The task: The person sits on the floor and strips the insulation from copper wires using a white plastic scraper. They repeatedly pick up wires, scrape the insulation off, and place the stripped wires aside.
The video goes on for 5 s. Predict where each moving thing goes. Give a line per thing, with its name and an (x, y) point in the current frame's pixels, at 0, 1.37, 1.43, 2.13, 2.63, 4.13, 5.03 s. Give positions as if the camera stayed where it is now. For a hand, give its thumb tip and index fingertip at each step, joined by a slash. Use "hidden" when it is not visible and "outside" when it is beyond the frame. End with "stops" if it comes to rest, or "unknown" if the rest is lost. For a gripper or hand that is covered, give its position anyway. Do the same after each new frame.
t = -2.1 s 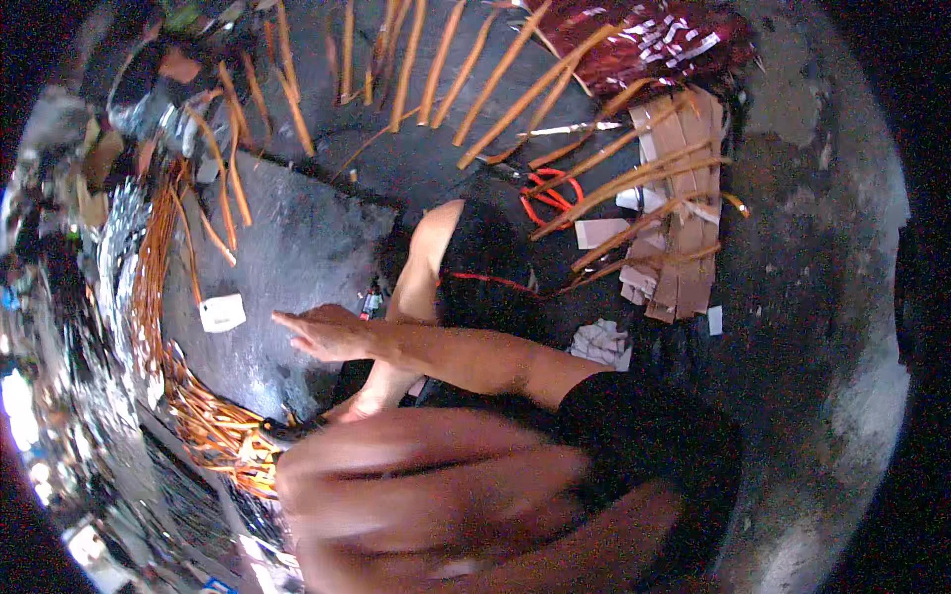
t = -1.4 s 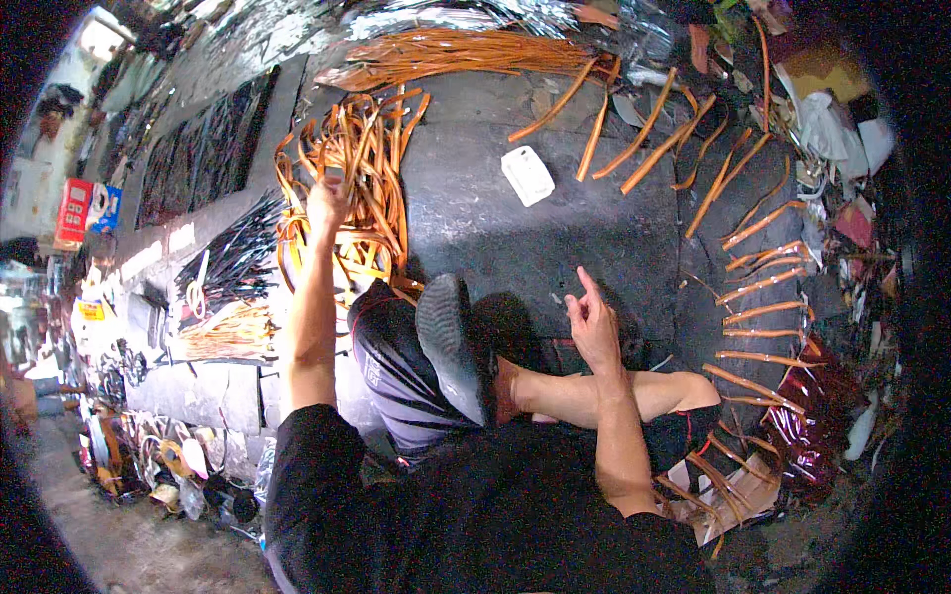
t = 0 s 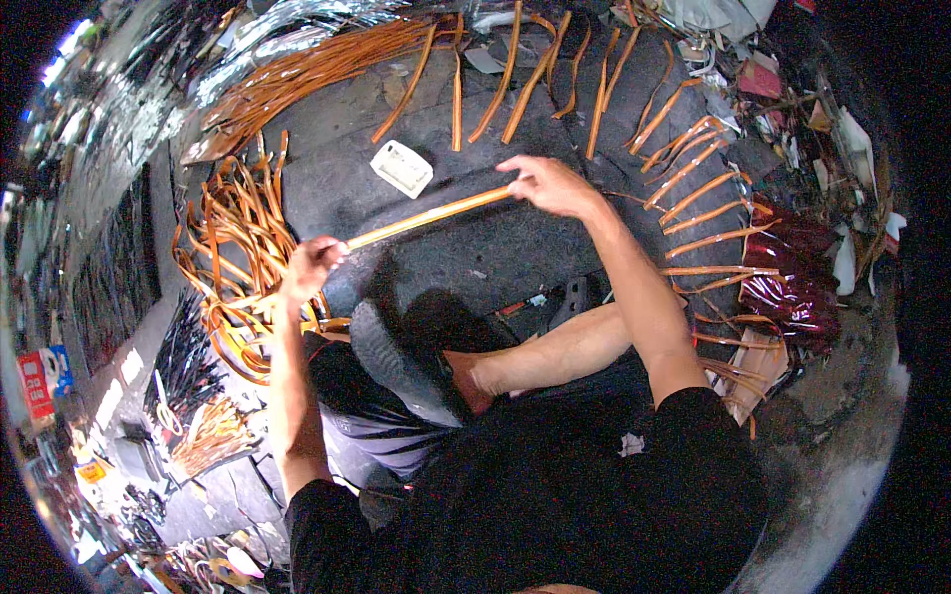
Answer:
flat orange strip: (428, 217) (435, 216) (434, 219) (415, 222) (433, 205) (458, 204) (745, 269)
left hand: (337, 251)/(340, 252) (350, 257)/(356, 250) (350, 260)/(355, 252) (383, 241)/(388, 232) (379, 240)/(386, 229) (380, 213)/(382, 206) (731, 296)/(731, 290)
right hand: (507, 189)/(494, 171) (520, 224)/(522, 195) (512, 226)/(512, 196) (407, 206)/(405, 162) (474, 198)/(470, 174) (488, 260)/(491, 253) (473, 249)/(472, 244)

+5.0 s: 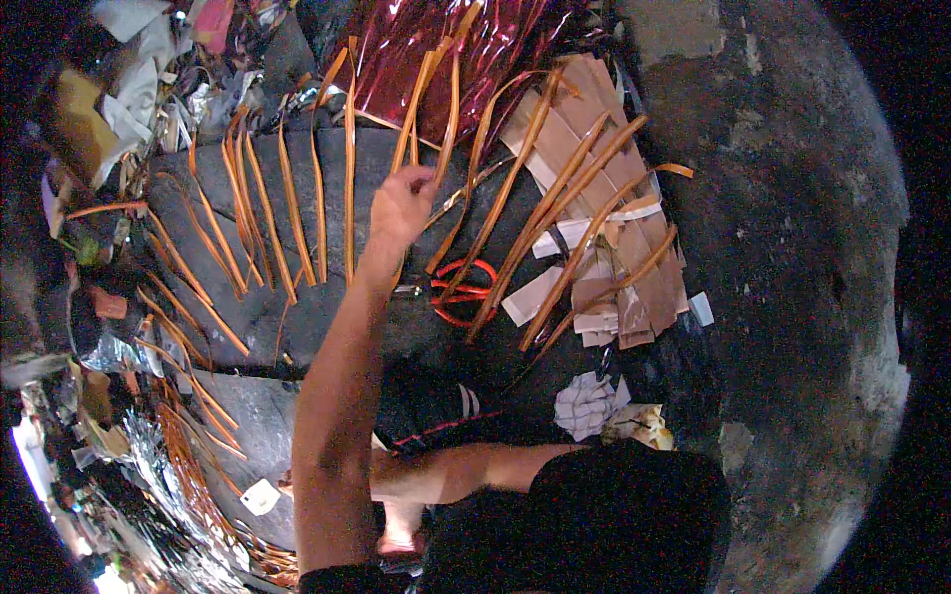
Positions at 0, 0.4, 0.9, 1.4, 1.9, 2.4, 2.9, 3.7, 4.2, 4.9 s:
flat orange strip: (412, 126) (402, 178) stops
flat orange strip: hidden hidden hidden hidden hidden (276, 551) (281, 540) (270, 522) (279, 507) (281, 521)
left hand: (436, 179)/(432, 169) (362, 272)/(355, 258) (231, 551)/(242, 551) (297, 539)/(300, 544) outside (316, 545)/(316, 539) (316, 523)/(307, 515) (316, 526)/(303, 519) (319, 519)/(322, 513) (309, 505)/(306, 501)
right hand: (305, 499)/(305, 492) (297, 501)/(296, 495) (320, 488)/(302, 474) (326, 468)/(309, 455) (281, 573)/(254, 570) (268, 464)/(258, 463) (279, 501)/(256, 488) (274, 424)/(256, 409) (297, 451)/(276, 445) (266, 481)/(256, 487)

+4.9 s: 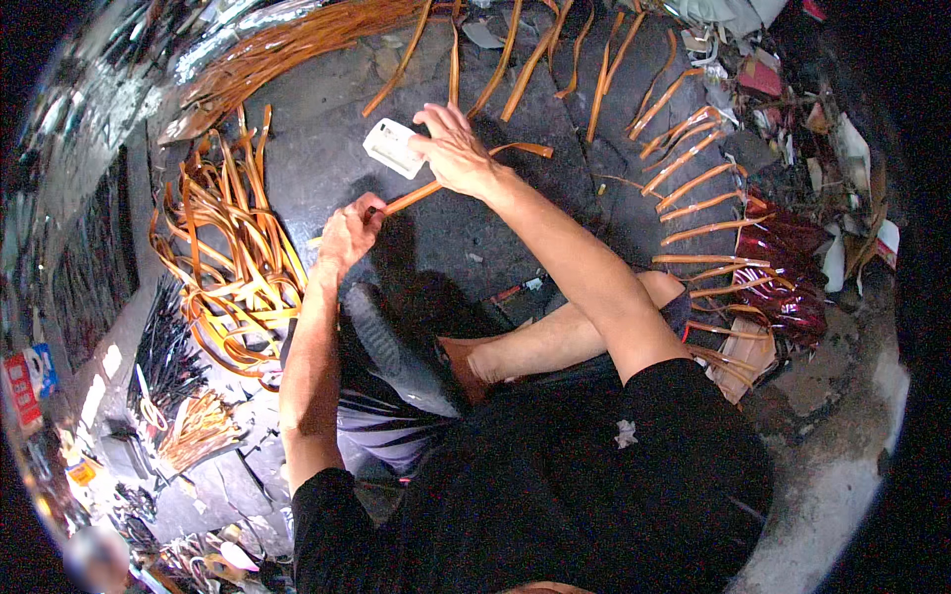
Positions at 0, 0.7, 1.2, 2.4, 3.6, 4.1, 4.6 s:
flat orange strip: (419, 193) (416, 187) (435, 175) (721, 49) (645, 71) stops
left hand: (378, 214)/(379, 208) (308, 240)/(311, 239) (333, 227)/(335, 217) outside (209, 234)/(203, 239) (171, 200)/(179, 201) (298, 235)/(296, 237)
right hand: (430, 153)/(420, 140) (385, 244)/(365, 209) (370, 249)/(344, 246) (480, 212)/(478, 184) (500, 219)/(496, 191) (497, 220)/(490, 199) (386, 212)/(356, 190)

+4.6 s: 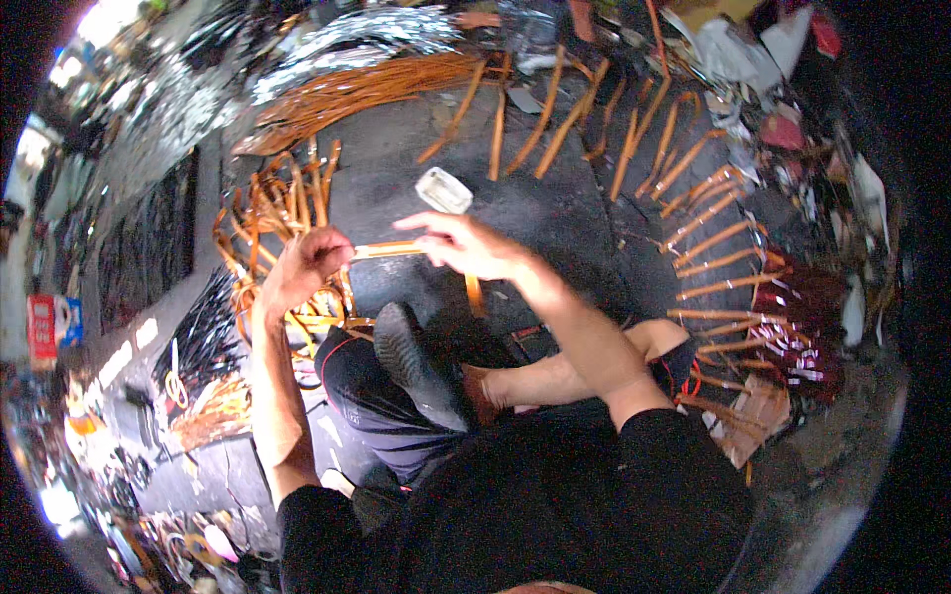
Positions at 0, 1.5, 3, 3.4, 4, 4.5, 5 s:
flat orange strip: (409, 248) (487, 221) (479, 226) (457, 230) (492, 214) (461, 226) (494, 216)
left hand: (352, 253)/(349, 256) (413, 251)/(439, 235) (398, 261)/(402, 258) (429, 244)/(431, 238) (435, 243)/(440, 235) (358, 262)/(358, 258) (401, 254)/(399, 248)
right hand: (426, 247)/(405, 225) (548, 216)/(547, 190) (435, 264)/(430, 238) (443, 223)/(448, 188) (513, 244)/(514, 215) (416, 282)/(402, 252) (473, 275)/(464, 257)

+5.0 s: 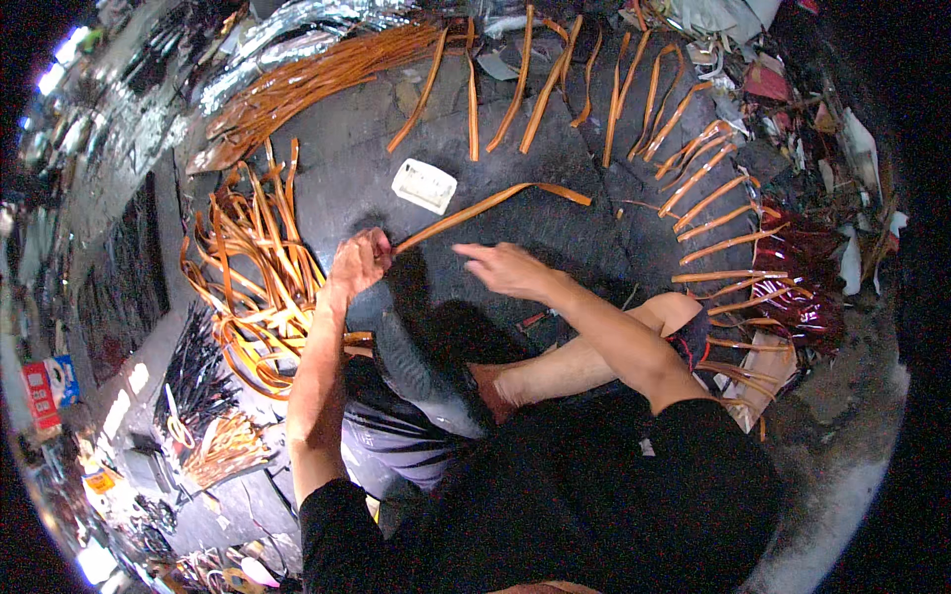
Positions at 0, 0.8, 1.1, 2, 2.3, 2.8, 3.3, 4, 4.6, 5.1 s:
flat orange strip: (483, 205) outside (401, 77) (397, 92) stops
left hand: (383, 255)/(380, 249) outside (361, 113)/(365, 114) (292, 229)/(283, 233) (282, 222)/(269, 220) (257, 251)/(257, 252) (393, 253)/(395, 251) (414, 253)/(415, 244) (405, 257)/(408, 249) (415, 251)/(417, 246)
right hand: (466, 270)/(453, 250) (524, 226)/(519, 204) (512, 231)/(507, 212) (519, 240)/(515, 221) (511, 246)/(506, 228) (368, 261)/(359, 206) (540, 204)/(531, 182) (447, 206)/(449, 191) (518, 238)/(515, 207) (457, 205)/(452, 188)

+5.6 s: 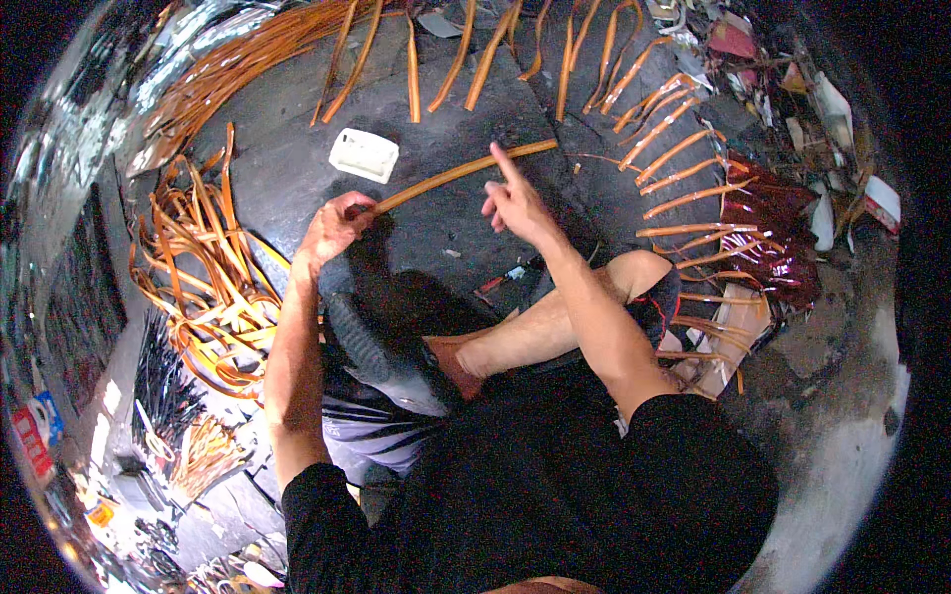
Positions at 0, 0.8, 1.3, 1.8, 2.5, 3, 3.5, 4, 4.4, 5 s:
flat orange strip: (450, 174) (410, 189) (440, 185) outside (315, 65) (306, 79) stops
flat orange strip: hidden hidden hidden hidden hidden hidden (132, 191) (385, 227) (407, 191) (395, 195)
left hand: (370, 214)/(372, 206) (298, 232)/(305, 216) (344, 235)/(352, 220) outside (303, 129)/(294, 136) (232, 210)/(222, 211) (114, 236)/(124, 225) (309, 260)/(307, 256) (360, 221)/(359, 223) (366, 216)/(367, 212)
right hand: (487, 184)/(494, 144) (331, 268)/(295, 253) (490, 215)/(482, 192) (492, 182)/(487, 156) (486, 184)/(482, 161) (482, 188)/(479, 167) (411, 233)/(393, 204) (456, 203)/(432, 183) (452, 157)/(453, 111) (349, 184)/(350, 141)

